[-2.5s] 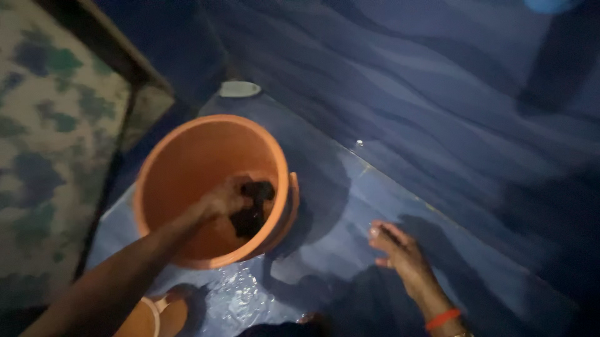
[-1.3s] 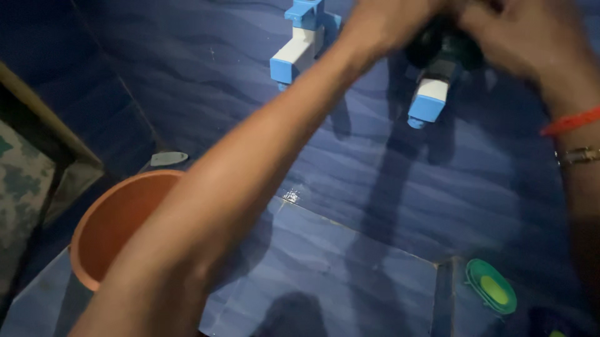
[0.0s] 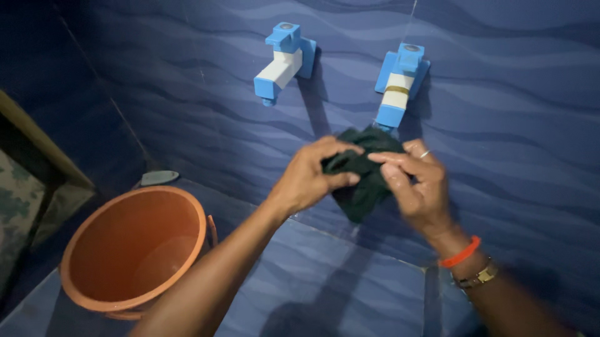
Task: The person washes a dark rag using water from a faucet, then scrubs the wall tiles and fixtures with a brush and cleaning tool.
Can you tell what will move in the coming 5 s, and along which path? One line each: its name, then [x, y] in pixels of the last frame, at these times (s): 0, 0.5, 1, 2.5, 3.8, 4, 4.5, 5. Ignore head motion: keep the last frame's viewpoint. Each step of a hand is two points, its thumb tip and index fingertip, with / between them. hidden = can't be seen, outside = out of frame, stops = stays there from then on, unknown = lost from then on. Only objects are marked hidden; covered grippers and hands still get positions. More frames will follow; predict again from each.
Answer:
dark green rag: [364, 173] [362, 174] [365, 208] [391, 170] [374, 186] [372, 188] [383, 170] [390, 171]
left hand: [354, 181]/[358, 153] [334, 172]/[342, 153] [328, 157]/[339, 153] [367, 185]/[361, 193] [359, 181]/[356, 184] [361, 184]/[356, 186] [353, 233]/[349, 236] [339, 217]/[344, 219]
right hand: [388, 168]/[377, 153] [394, 161]/[398, 152] [388, 173]/[385, 183] [385, 116]/[388, 99] [438, 116]/[409, 88] [420, 131]/[419, 100] [445, 124]/[413, 101] [429, 152]/[414, 121]

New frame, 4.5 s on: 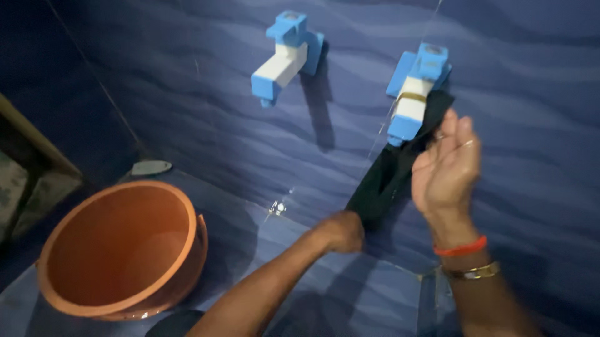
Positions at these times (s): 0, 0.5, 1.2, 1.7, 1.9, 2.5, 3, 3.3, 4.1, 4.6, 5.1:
dark green rag: [392, 168] [399, 169] [408, 177] [397, 186] [408, 185] [397, 193] [378, 131] [383, 127] [385, 137] [405, 126] [388, 137]
left hand: [355, 232]/[351, 234] [341, 214]/[346, 215] [295, 194]/[309, 193] [332, 200]/[323, 188] [324, 198]/[318, 182] [308, 168]/[322, 166] [416, 103]/[412, 75] [419, 98]/[415, 58] [412, 135]/[406, 106] [442, 128]/[435, 116] [430, 121]/[419, 121]
right hand: [471, 123]/[434, 95] [449, 153]/[432, 117] [476, 160]/[462, 139] [465, 147]/[454, 135] [480, 157]/[476, 127] [491, 153]/[502, 134] [447, 109]/[431, 96] [467, 117]/[431, 82] [448, 127]/[430, 94] [486, 123]/[436, 96] [460, 125]/[423, 112]

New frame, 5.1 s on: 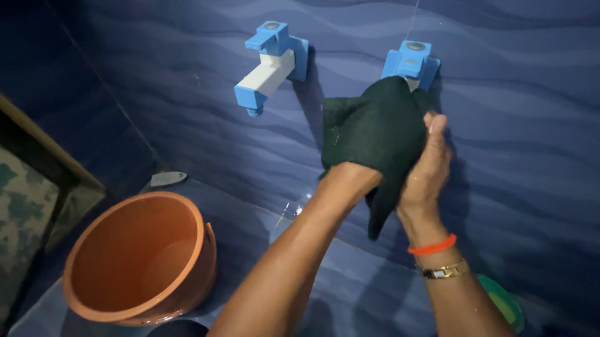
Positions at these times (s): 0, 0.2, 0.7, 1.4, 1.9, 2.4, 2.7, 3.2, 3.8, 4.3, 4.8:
dark green rag: [379, 139] [371, 156] [367, 178] [372, 171] [368, 164] [371, 153] [369, 154] [370, 158] [369, 160] [378, 156] [374, 131]
left hand: [419, 121]/[408, 121] [403, 137]/[405, 118] [394, 157]/[388, 142] [420, 150]/[402, 139] [407, 145]/[387, 132] [395, 130]/[386, 112] [392, 138]/[385, 114] [394, 149]/[389, 118] [391, 149]/[386, 120] [405, 144]/[395, 115] [389, 88]/[391, 105]
right hand: [450, 122]/[414, 111] [438, 136]/[420, 114] [426, 147]/[418, 127] [419, 140]/[417, 113] [436, 129]/[440, 95] [448, 63]/[429, 42] [461, 61]/[417, 58] [448, 34]/[411, 38] [461, 25]/[411, 40] [452, 129]/[451, 98] [455, 110]/[443, 83]

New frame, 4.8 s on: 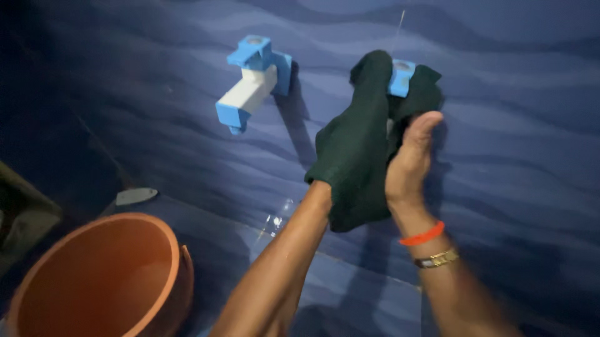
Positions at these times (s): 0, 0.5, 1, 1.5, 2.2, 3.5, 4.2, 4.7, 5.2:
dark green rag: [364, 145] [352, 146] [359, 133] [350, 127] [359, 146] [402, 165] [399, 176] [389, 181] [413, 177]
left hand: [380, 106]/[379, 121] [391, 111]/[381, 97] [388, 105]/[381, 90] [383, 110]/[391, 90] [370, 136]/[364, 118] [421, 136]/[415, 107] [412, 149]/[406, 117] [375, 165]/[375, 151] [369, 169]/[368, 155]
right hand: [438, 126]/[423, 101] [407, 120]/[387, 129] [409, 115]/[401, 115] [403, 137]/[429, 112] [389, 164]/[431, 141] [436, 168]/[459, 140] [443, 159]/[456, 135] [443, 154]/[465, 131] [448, 156]/[463, 133]

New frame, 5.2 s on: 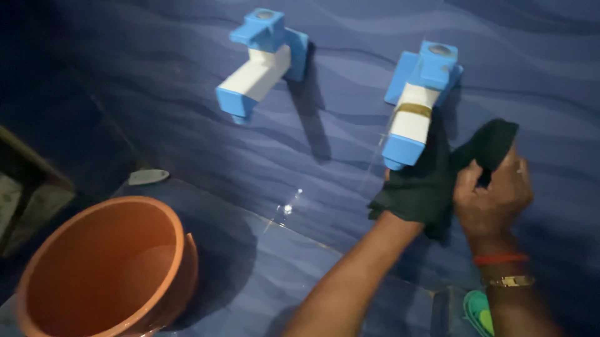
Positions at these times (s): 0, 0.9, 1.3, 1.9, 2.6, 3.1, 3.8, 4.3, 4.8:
dark green rag: [433, 183] [349, 148] [316, 192] [185, 117] [197, 151] [186, 173] [153, 193] [140, 196] [98, 198]
left hand: [383, 169]/[382, 153] [345, 129]/[336, 108] [317, 154]/[312, 138] [254, 68]/[257, 37] [270, 125]/[259, 67] [258, 143]/[244, 105] [267, 176]/[235, 109] [241, 121]/[241, 115] [219, 91]/[224, 69]
right hand: [477, 161]/[499, 135] [438, 168]/[458, 140] [393, 173]/[401, 159] [265, 92]/[297, 56] [289, 89]/[290, 43] [259, 69]/[245, 48] outside [270, 73]/[264, 52] [244, 96]/[240, 79]

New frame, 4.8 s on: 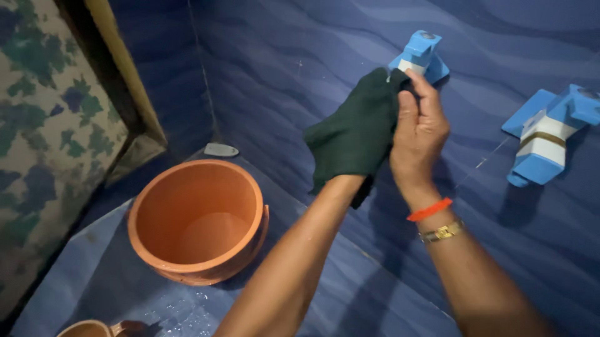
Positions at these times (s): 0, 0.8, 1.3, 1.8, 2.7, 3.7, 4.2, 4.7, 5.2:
dark green rag: [356, 133] [377, 150] [369, 156] [330, 276] [308, 307] stops
left hand: [400, 78]/[400, 62] [396, 108]/[384, 107] [390, 137]/[383, 133] [338, 286]/[337, 281] [311, 221]/[305, 207] [266, 230]/[254, 212] [265, 240]/[253, 224] [264, 239]/[252, 226] [271, 231]/[260, 218]
right hand: [405, 89]/[407, 74] [421, 181]/[419, 171] [403, 192]/[406, 178] [386, 111]/[364, 103] [388, 98]/[368, 113] [389, 107]/[382, 96] [386, 115]/[381, 102] [387, 114]/[383, 97] [383, 114]/[384, 95]

